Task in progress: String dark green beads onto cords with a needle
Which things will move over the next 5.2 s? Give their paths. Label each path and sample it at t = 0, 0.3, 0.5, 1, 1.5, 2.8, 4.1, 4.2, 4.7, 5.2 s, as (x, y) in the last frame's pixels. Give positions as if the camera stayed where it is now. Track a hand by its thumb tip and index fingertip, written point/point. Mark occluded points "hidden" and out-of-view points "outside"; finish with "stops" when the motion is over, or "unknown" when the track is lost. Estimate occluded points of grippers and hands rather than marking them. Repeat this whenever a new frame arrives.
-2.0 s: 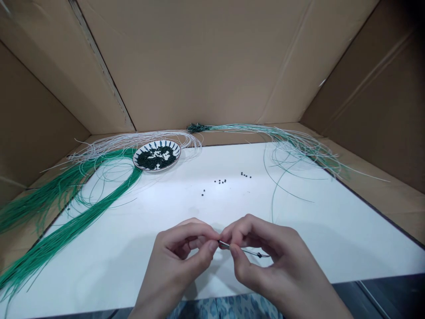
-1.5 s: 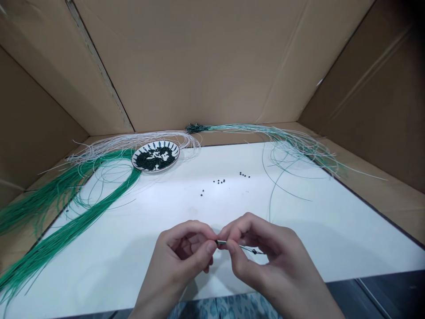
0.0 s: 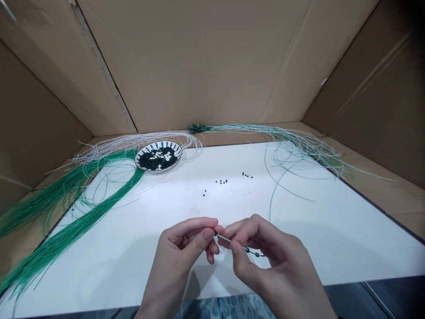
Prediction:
green and white cords with needle: (243, 247) (244, 250) (243, 250) (243, 250) (241, 246) (231, 230) (274, 223) (274, 225) (261, 253) (244, 265)
dark green bead: (257, 254) (258, 257) (258, 258) (257, 258) (255, 254) hidden hidden hidden (275, 260) (261, 270)
dark green bead: (247, 250) (248, 253) (247, 253) (247, 252) (245, 248) hidden hidden hidden (273, 259) (258, 271)
dark green bead: (216, 233) (216, 236) (216, 235) (216, 230) (218, 229) (223, 228) hidden hidden (270, 258) (256, 270)
dark green bead: (204, 195) (204, 195) (204, 195) (204, 195) (204, 195) (204, 195) hidden hidden (230, 233) (218, 244)
left hand: (221, 227)/(216, 224) (221, 228)/(217, 227) (223, 227)/(218, 226) (222, 222)/(217, 221) (224, 223)/(216, 221) (223, 225)/(224, 235) (210, 192)/(214, 199) (217, 195)/(220, 200) (231, 228)/(236, 239) (222, 243)/(228, 249)
right hand: (228, 246)/(238, 258) (227, 249)/(238, 260) (229, 248)/(237, 260) (228, 245)/(235, 258) (226, 242)/(232, 254) (223, 228)/(227, 238) (269, 222)/(263, 226) (267, 221)/(263, 228) (242, 243)/(253, 258) (229, 256)/(242, 271)

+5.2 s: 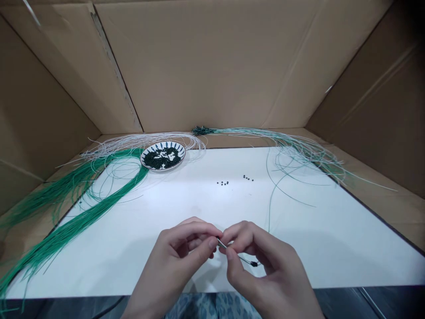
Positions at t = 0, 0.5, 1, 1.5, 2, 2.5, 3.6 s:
green and white cords with needle: (241, 259) (243, 261) (244, 261) (245, 260) (247, 263) (251, 266) (232, 241)
dark green bead: (217, 238) (217, 240) (218, 243) (219, 245) (220, 248) (223, 250) (221, 239)
left hand: (221, 238)/(227, 244) (218, 240)/(227, 234) (219, 243)/(228, 240) (223, 245)/(226, 248) (223, 247)/(224, 250) (226, 251)/(227, 253) (227, 240)/(227, 243)
right hand: (227, 250)/(238, 264) (227, 256)/(240, 267) (222, 257)/(237, 264) (222, 259)/(239, 265) (227, 262)/(242, 266) (231, 264)/(245, 266) (224, 232)/(235, 252)

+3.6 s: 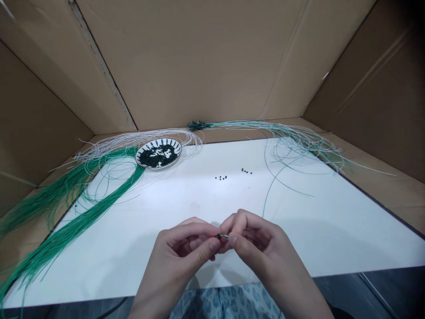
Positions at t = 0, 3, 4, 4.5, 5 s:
green and white cords with needle: (231, 237) hidden (227, 245) (221, 252) (223, 252)
dark green bead: hidden hidden (202, 229) (195, 235) (197, 235)
left hand: (225, 237)/(226, 239) (173, 150)/(171, 146) (204, 223)/(208, 235) (200, 228)/(206, 240) (197, 232)/(207, 237)

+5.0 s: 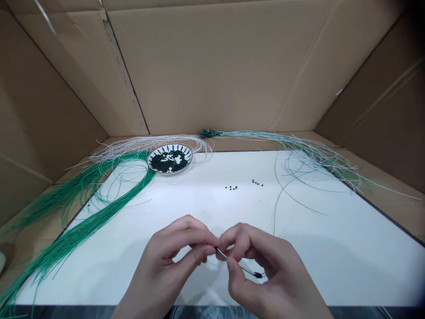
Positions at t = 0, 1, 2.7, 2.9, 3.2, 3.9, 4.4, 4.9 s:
green and white cords with needle: (244, 269) (251, 269) (246, 256) (239, 263) (227, 282) (227, 284) (229, 289) outside
dark green bead: (216, 248) (224, 252) hidden hidden hidden hidden hidden hidden
right hand: (230, 263)/(241, 272) (230, 269)/(242, 269) (240, 257)/(236, 249) (235, 256)/(238, 270) (226, 282)/(221, 290) (223, 287)/(222, 292) (219, 286)/(225, 301) (221, 304)/outside

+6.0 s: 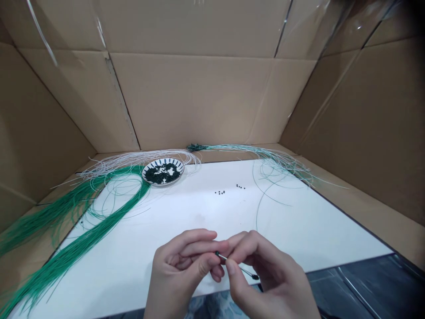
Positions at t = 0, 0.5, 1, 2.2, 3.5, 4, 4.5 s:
green and white cords with needle: (244, 270) (245, 273) (246, 272) (245, 264) (243, 258) (241, 250) (239, 241)
dark green bead: (217, 253) (218, 254) (219, 258) (224, 254) (229, 249) (230, 242) (230, 234)
left hand: (228, 249)/(213, 238) (227, 250)/(215, 243) (227, 253)/(216, 248) (226, 254)/(224, 250) (226, 241)/(224, 258) unknown
right hand: (224, 264)/(234, 276) (224, 266)/(233, 278) (226, 265)/(234, 275) (222, 260)/(237, 265) unknown

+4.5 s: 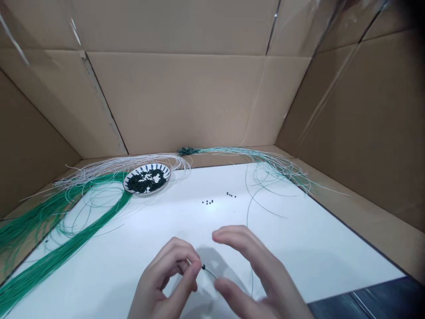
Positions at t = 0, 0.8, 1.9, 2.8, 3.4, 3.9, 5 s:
green and white cords with needle: (213, 276) (266, 281) (268, 265) (222, 250) (224, 262) (225, 268) (231, 286)
dark green bead: (203, 202) (203, 202) hidden hidden hidden hidden (201, 272)
left hand: (203, 259)/(203, 279) (249, 263)/(252, 278) (216, 204)/(214, 199) (192, 243)/(196, 245) (207, 256)/(209, 260) (216, 265)/(212, 274) (211, 274)/(200, 273)
right hand: (212, 280)/(213, 258) (260, 274)/(254, 280) (260, 251)/(253, 258) (211, 245)/(213, 260) (211, 255)/(211, 266) (213, 261)/(216, 277) (211, 277)/(216, 291)

